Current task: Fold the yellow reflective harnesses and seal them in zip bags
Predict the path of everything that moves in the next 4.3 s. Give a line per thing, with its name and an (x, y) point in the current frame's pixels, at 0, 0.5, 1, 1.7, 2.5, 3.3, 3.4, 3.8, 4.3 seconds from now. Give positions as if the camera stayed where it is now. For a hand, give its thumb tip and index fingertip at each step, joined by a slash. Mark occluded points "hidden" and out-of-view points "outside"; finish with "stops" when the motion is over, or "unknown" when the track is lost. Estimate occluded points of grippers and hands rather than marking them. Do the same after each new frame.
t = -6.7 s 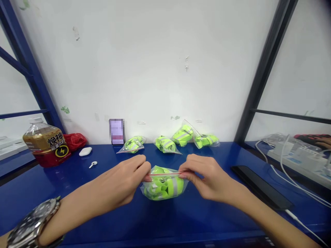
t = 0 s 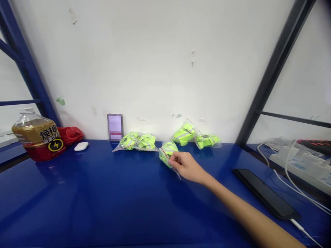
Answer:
yellow reflective harness with black buckle: (168, 153) (169, 152) (169, 152) (169, 152) (167, 158) (172, 145) (172, 147) (157, 129) (166, 144)
clear zip bag: (169, 156) (169, 155) (168, 154) (169, 153) (170, 163) (171, 153) (171, 155) (160, 134) (169, 149)
right hand: (172, 162)/(173, 167) (171, 166)/(171, 172) (169, 167)/(170, 171) (171, 168)/(171, 169) (177, 160)/(170, 147) (181, 141)/(177, 128) (185, 139)/(178, 128) (175, 153)/(174, 154) (174, 154)/(177, 161)

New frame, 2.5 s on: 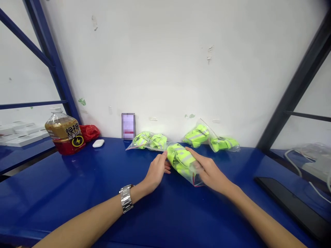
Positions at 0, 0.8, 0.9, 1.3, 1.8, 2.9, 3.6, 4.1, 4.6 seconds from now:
yellow reflective harness with black buckle: (181, 160) (188, 146) (188, 148) (172, 129) (182, 145) (176, 166) (184, 168) (186, 189) (169, 185)
clear zip bag: (185, 165) (187, 155) (188, 156) (176, 135) (187, 150) (134, 123) (189, 132) (180, 146) (185, 147)
left hand: (167, 152)/(173, 161) (194, 138)/(188, 128) (192, 133)/(189, 127) (161, 107)/(166, 110) (171, 128)/(177, 124) (113, 113)/(120, 111) (189, 169)/(185, 152) (165, 202)/(188, 183) (153, 181)/(170, 164)
right hand: (192, 163)/(185, 148) (198, 143)/(192, 129) (203, 140)/(193, 128) (190, 155)/(188, 156) (190, 156)/(192, 163) (199, 155)/(207, 164) (199, 134)/(197, 129) (184, 142)/(181, 140) (185, 154)/(180, 152)

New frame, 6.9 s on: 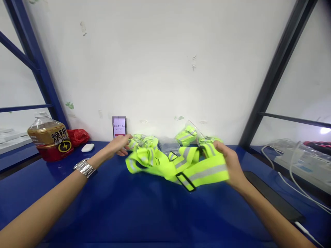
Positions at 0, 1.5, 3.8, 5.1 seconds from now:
yellow reflective harness with black buckle: (176, 165) (173, 173) (152, 173) (151, 163)
left hand: (135, 136)/(132, 141) (160, 180)/(170, 151) (144, 122)/(143, 121) (162, 177)/(162, 172)
right hand: (203, 154)/(208, 157) (184, 171)/(181, 159) (167, 195)/(167, 181) (167, 184)/(166, 170)

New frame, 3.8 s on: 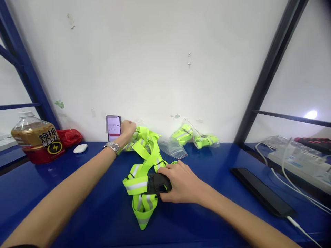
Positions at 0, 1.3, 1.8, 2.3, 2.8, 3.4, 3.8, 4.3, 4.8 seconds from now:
yellow reflective harness with black buckle: (146, 174) (146, 163) (147, 161) (148, 159) (150, 158) (149, 158) (150, 158) (151, 159) (152, 154)
left hand: (139, 121)/(139, 120) (157, 177)/(157, 172) (154, 183)/(155, 165) (151, 179)/(152, 159) (149, 170)/(149, 153) (151, 175)/(155, 156) (151, 177)/(155, 157) (157, 176)/(158, 150) (166, 182)/(164, 176)
right hand: (162, 195)/(162, 181) (162, 184)/(161, 170) (164, 184)/(164, 166) (171, 177)/(168, 159) (174, 168)/(173, 152) (171, 175)/(169, 157) (169, 176)/(168, 163) (166, 175)/(167, 161) (169, 164)/(171, 153)

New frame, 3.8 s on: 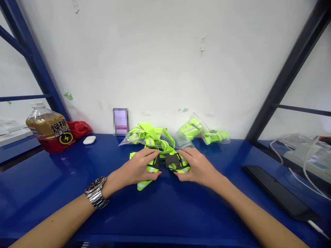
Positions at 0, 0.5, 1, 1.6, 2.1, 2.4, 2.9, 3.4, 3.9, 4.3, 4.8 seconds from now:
yellow reflective harness with black buckle: (157, 152) (159, 152) (159, 148) (165, 148) (165, 142) (168, 143) (165, 150) (165, 155) (165, 156) (168, 156) (164, 156)
left hand: (158, 171)/(162, 151) (164, 170)/(167, 143) (174, 176)/(172, 170) (168, 131)/(167, 128) (163, 124)/(166, 127) (163, 137)/(165, 136) (155, 155)/(156, 153) unknown
right hand: (177, 170)/(176, 157) (174, 169)/(174, 155) (177, 158)/(179, 147) (172, 159)/(174, 144) (165, 152)/(159, 139) (183, 138)/(179, 134) (181, 158)/(178, 154) (177, 165)/(173, 165) (172, 169)/(165, 165) (165, 163)/(163, 166) (153, 178)/(154, 163)

